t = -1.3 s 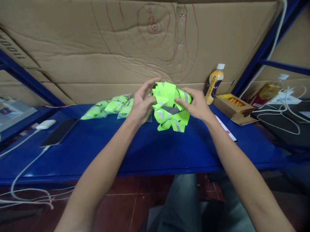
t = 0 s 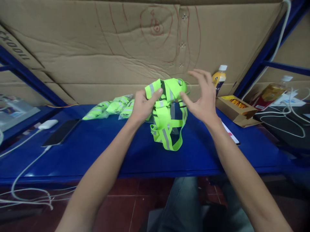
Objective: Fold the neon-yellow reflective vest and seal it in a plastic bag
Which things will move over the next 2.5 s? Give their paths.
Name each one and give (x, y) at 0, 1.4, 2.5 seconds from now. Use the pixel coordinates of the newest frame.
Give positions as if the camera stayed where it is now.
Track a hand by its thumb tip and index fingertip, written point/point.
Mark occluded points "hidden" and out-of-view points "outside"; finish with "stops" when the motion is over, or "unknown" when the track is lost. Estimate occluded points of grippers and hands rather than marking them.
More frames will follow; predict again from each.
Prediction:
neon-yellow reflective vest: (168, 110) (167, 106) (182, 113)
left hand: (165, 89)/(162, 97) (160, 90)/(155, 84) (175, 105)/(178, 97)
right hand: (177, 93)/(182, 75) (170, 92)/(176, 94) (184, 87)/(185, 98)

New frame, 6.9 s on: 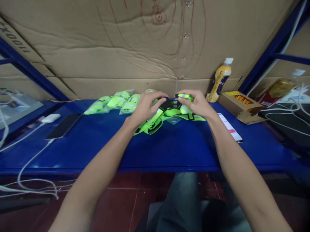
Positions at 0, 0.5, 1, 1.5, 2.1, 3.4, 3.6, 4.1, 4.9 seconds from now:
neon-yellow reflective vest: (167, 115) (167, 115) (163, 116) (166, 110) (163, 107) (166, 105) (163, 106) (160, 107) (168, 111)
left hand: (167, 99)/(169, 100) (165, 99)/(169, 102) (168, 100)/(167, 101) (163, 91)/(156, 104) (161, 92)/(158, 88) (156, 83)/(153, 87) (154, 82)/(151, 88) (151, 86)/(147, 93) (169, 95)/(167, 95)
right hand: (175, 99)/(175, 99) (176, 99)/(174, 99) (169, 105)/(166, 104) (181, 99)/(171, 94) (173, 111)/(177, 106) (183, 88)/(176, 93) (168, 113)/(170, 91) (169, 107)/(174, 104) (177, 104)/(174, 105)

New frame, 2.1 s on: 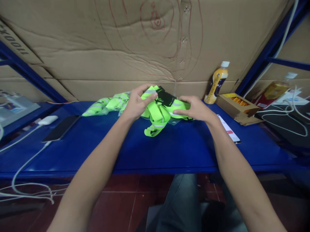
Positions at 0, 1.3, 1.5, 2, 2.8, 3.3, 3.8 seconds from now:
neon-yellow reflective vest: (162, 108) (165, 107) (162, 107) (159, 109) (167, 113) (170, 111) (166, 113)
left hand: (160, 94)/(157, 90) (155, 85)/(152, 89) (153, 84)/(150, 90) (150, 88)/(146, 94) (168, 97)/(166, 96) (169, 101)/(172, 91) (174, 107)/(167, 109)
right hand: (172, 112)/(175, 108) (181, 90)/(174, 95) (167, 115)/(169, 93) (168, 109)/(173, 106) (176, 105)/(173, 107) (177, 108)/(181, 101) (176, 104)/(171, 101)

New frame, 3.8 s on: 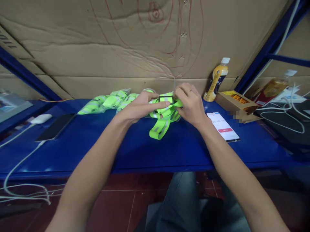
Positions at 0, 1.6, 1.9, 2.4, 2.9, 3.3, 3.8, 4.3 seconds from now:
neon-yellow reflective vest: (166, 111) (169, 109) (166, 110) (162, 110) (173, 113) (170, 111) (164, 106) (167, 102)
left hand: (173, 104)/(166, 107) (175, 111)/(171, 102) (173, 106)/(168, 94) (170, 106)/(164, 106) (178, 118)/(177, 112) (174, 107)/(172, 101) (163, 88)/(172, 105) (170, 107)/(169, 95)
right hand: (176, 102)/(170, 99) (171, 114)/(168, 99) (169, 108)/(172, 107) (172, 109)/(160, 94) (170, 124)/(167, 112) (171, 120)/(174, 115) (169, 107)/(169, 100) (174, 92)/(170, 85)

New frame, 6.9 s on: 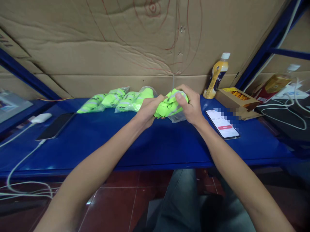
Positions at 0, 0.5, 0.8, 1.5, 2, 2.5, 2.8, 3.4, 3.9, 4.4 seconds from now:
neon-yellow reflective vest: (170, 105) (174, 111) (175, 108) (171, 107) (170, 110) (167, 106) (165, 106) (164, 111) (169, 111) hidden
clear plastic bag: (177, 116) hidden hidden hidden hidden hidden hidden hidden hidden (179, 110)
left hand: (170, 93)/(167, 107) (175, 114)/(175, 109) (175, 104)/(174, 96) (167, 90)/(170, 98) (182, 100)/(181, 112) (166, 92)/(164, 100) (153, 91)/(160, 102) unknown
right hand: (171, 94)/(173, 98) (169, 92)/(170, 100) (176, 87)/(178, 100) (175, 90)/(173, 92) (171, 89)/(169, 95) (171, 90)/(167, 92) (159, 96)/(160, 94) (151, 106)/(155, 101) (158, 102)/(162, 100) unknown

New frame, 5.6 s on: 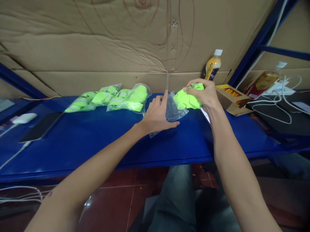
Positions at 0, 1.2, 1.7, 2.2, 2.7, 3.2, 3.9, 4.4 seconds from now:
neon-yellow reflective vest: (188, 97) (172, 113) (159, 104) (161, 106) (160, 99) (155, 105) (150, 111) (145, 119)
clear plastic bag: (169, 113) (145, 113) (144, 115) (146, 119) (152, 108) (154, 106) (149, 109) (146, 115)
left hand: (178, 123)/(170, 92) (174, 113)/(172, 92) (164, 115)/(164, 98) (167, 118)/(165, 87) (164, 114)/(157, 95) (166, 113)/(162, 98) (168, 109)/(164, 102) (163, 97)/(159, 100)
right hand: (183, 90)/(187, 88) (172, 87)/(171, 100) (158, 113)/(162, 106) (159, 113)/(168, 112) (158, 105)/(170, 108) (159, 107)/(165, 104) (159, 105)/(161, 106) (154, 115)/(153, 109)

